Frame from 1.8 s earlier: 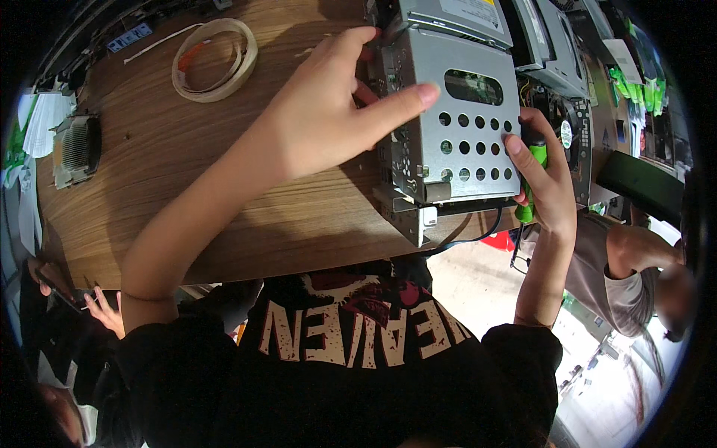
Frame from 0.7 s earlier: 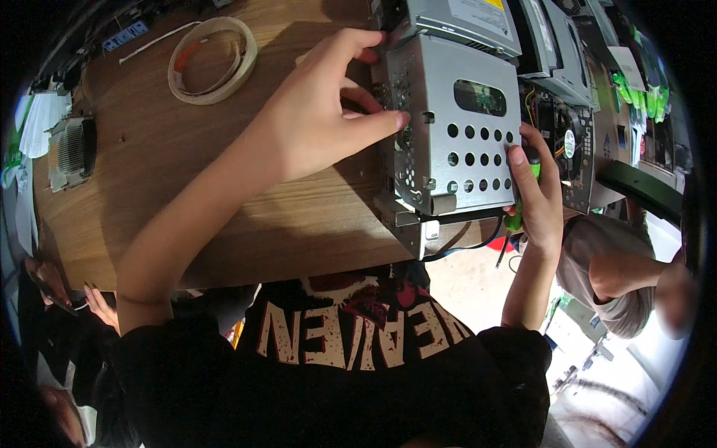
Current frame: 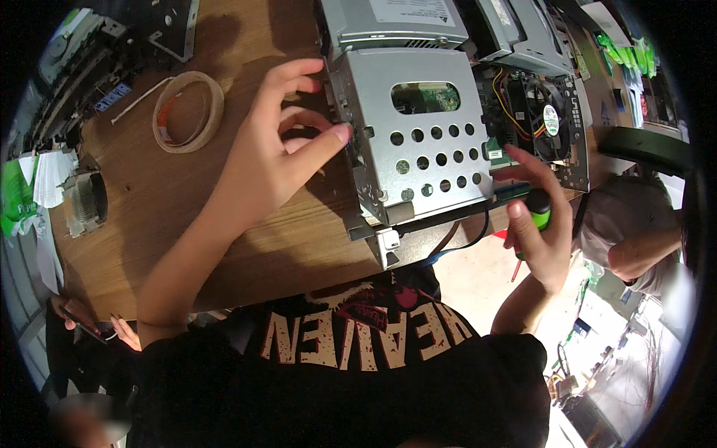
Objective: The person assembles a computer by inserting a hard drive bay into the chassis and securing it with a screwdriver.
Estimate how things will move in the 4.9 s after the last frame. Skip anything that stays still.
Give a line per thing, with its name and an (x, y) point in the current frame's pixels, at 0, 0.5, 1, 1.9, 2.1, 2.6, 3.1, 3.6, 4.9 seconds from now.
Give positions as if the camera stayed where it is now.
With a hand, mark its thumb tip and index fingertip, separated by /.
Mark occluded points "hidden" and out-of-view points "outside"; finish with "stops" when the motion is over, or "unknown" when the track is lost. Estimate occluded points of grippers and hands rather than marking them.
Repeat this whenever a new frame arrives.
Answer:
perforated metal hard drive bay: (421, 132) (419, 131) (415, 133) (364, 118) (351, 110) (345, 110) (330, 113) (358, 122) (418, 127)
green and black screwdriver: (536, 215) (516, 217) (515, 213) (522, 242) (504, 246) (502, 245) (507, 240) (507, 242) (500, 250)
left hand: (343, 130)/(321, 68) (365, 136)/(320, 54) (360, 133)/(312, 47) (320, 114)/(287, 50) (309, 101)/(283, 57) (312, 99)/(298, 62) (293, 108)/(282, 71) (333, 109)/(295, 61) (416, 123)/(419, 12)
right hand: (510, 201)/(513, 152) (473, 212)/(493, 161) (474, 210)/(490, 160) (505, 237)/(502, 198) (481, 244)/(490, 204) (479, 248)/(492, 205) (482, 242)/(491, 203) (483, 243)/(484, 205) (516, 238)/(487, 154)

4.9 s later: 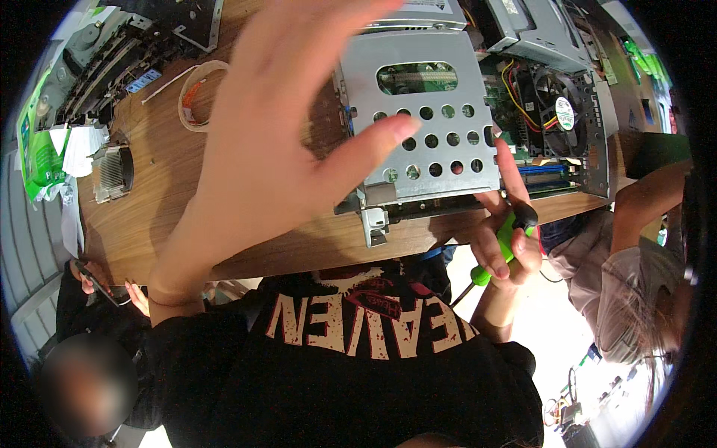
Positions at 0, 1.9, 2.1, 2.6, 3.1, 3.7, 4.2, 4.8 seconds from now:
perforated metal hard drive bay: (421, 114) (452, 117) (413, 121) (406, 121) stops
green and black screwdriver: (502, 246) (531, 208) (507, 201) (503, 208) (503, 208) (515, 209) (517, 209) (520, 232)
left hand: (398, 101)/outside (334, 213)/(363, 192) (295, 105)/(288, 56) (358, 127)/(326, 57) (358, 126)/(331, 57) (340, 113)/(322, 45) (338, 112)/(326, 50) (335, 114)/(322, 55)
right hand: (518, 234)/(495, 146) (535, 167)/(514, 105) (500, 162)/(486, 104) (488, 160)/(481, 112) (481, 165)/(479, 127) (487, 190)/(491, 141) (482, 197)/(490, 144) (499, 228)/(500, 166)

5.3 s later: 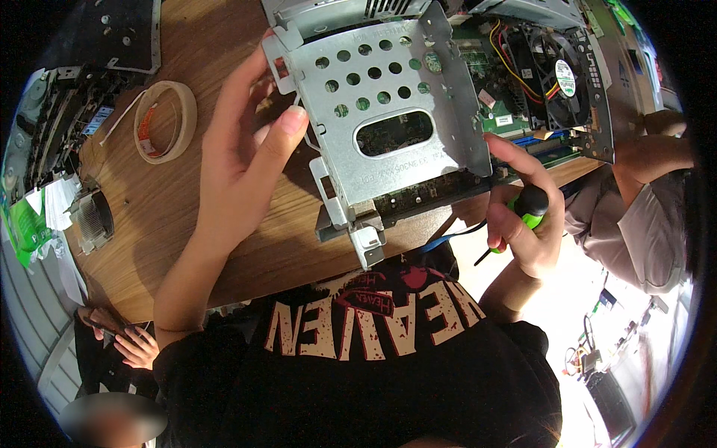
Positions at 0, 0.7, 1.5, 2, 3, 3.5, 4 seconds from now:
perforated metal hard drive bay: (383, 109) (389, 110) (438, 89) (407, 92) (415, 98) (389, 105) (356, 107)
green and black screwdriver: (523, 215) (501, 238) (501, 244) (536, 179) (529, 159) (562, 179) (530, 221)
left hand: (298, 119)/(277, 50) (311, 110)/(281, 37) (263, 91)/(267, 56) (278, 93)/(274, 77) (284, 98)/(294, 55) (278, 108)/(301, 59) (246, 121)/(263, 65)
right hand: (497, 215)/(490, 147) (480, 229)/(490, 152) (510, 200)/(515, 143) (518, 134)/(518, 87) (506, 110)/(510, 77) (539, 159)/(536, 91) (498, 235)/(497, 159)

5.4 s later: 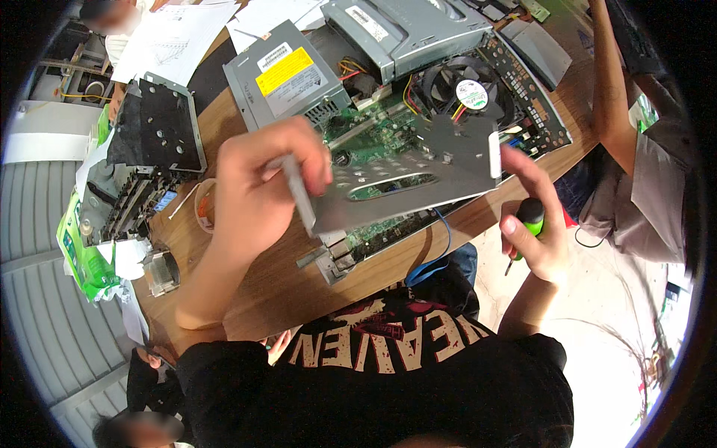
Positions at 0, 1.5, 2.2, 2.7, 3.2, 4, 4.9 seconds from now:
perforated metal hard drive bay: (398, 174) (378, 110) (380, 148) (396, 173) (378, 170) (349, 166) (388, 152)
green and black screwdriver: (527, 224) (488, 152) (499, 193) (489, 238) (465, 198) (433, 189) (449, 195)
left hand: (323, 179)/(319, 186) (304, 66)/(317, 48) (303, 120)/(326, 98) (352, 248)/(373, 245) (332, 273)/(344, 259) (268, 177)/(267, 147) (289, 175)/(271, 147)
right hand: (503, 218)/(507, 154) (426, 159)/(438, 57) (453, 202)/(465, 122) (488, 146)/(465, 118) (426, 167)/(424, 115) (394, 148)/(393, 106) (417, 142)/(415, 110)

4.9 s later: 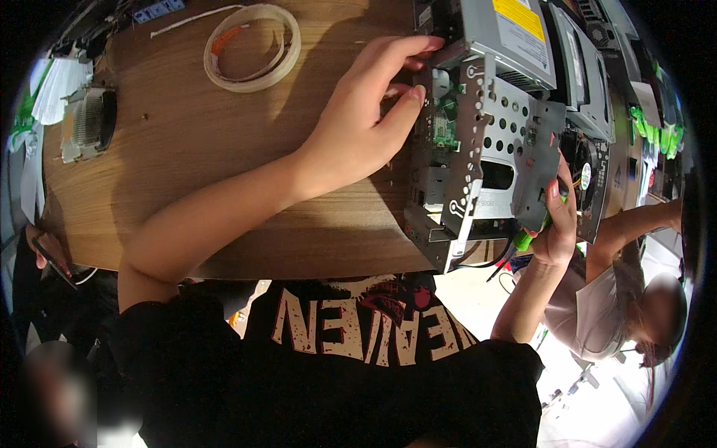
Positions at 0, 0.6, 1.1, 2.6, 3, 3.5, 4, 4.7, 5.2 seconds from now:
perforated metal hard drive bay: (502, 151) (495, 145) (494, 152) (489, 152) (491, 154) (471, 151) (458, 144) (445, 137) (435, 131)
green and black screwdriver: (532, 230) (529, 231) (528, 232) (544, 227) (544, 226) (528, 221) (556, 278) (544, 288) (546, 294)
left hand: (419, 93)/(436, 49) (424, 85)/(438, 50) (448, 60)/(438, 29) (491, 125)/(472, 33) (494, 118)/(481, 45) (448, 89)/(432, 33) (428, 79)/(409, 27) (420, 67)/(407, 9) (420, 59)/(400, 30)
right hand: (554, 182)/(544, 142) (542, 173)/(536, 137) (537, 175)/(538, 135) (535, 192)/(543, 163) (512, 218)/(531, 173) (492, 228)/(522, 161) (530, 277)/(564, 209) (537, 285)/(552, 235) (544, 291)/(553, 243)

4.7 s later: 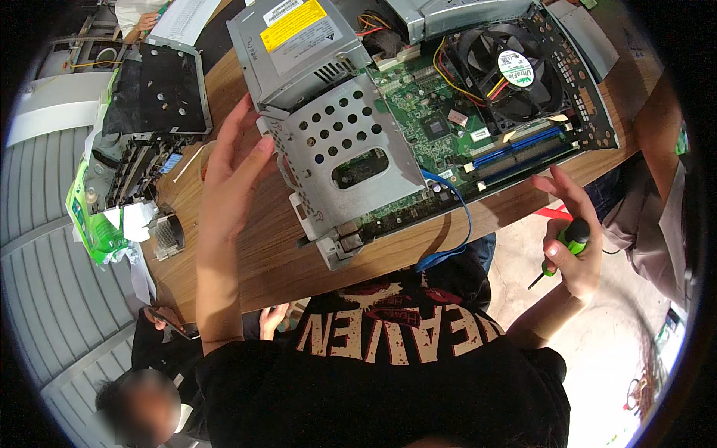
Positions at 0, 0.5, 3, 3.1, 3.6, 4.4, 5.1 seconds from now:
perforated metal hard drive bay: (347, 151) (344, 150) (351, 147) (350, 151) (353, 156) (353, 63) (365, 43)
green and black screwdriver: (567, 245) (575, 253) (477, 219) (479, 220) (539, 225) (538, 211) (522, 251)
left hand: (266, 137)/(251, 100) (259, 134)/(264, 110) (307, 157)/(266, 120) (303, 171)/(271, 136) (291, 179)/(297, 176) (303, 126)/(236, 41) (302, 82)/(273, 24)
right hand: (546, 245)/(558, 167) (560, 250)/(565, 177) (479, 219)/(435, 166) (480, 218)/(439, 164) (516, 214)/(514, 147) (513, 189)/(510, 142) (532, 173)/(522, 103)

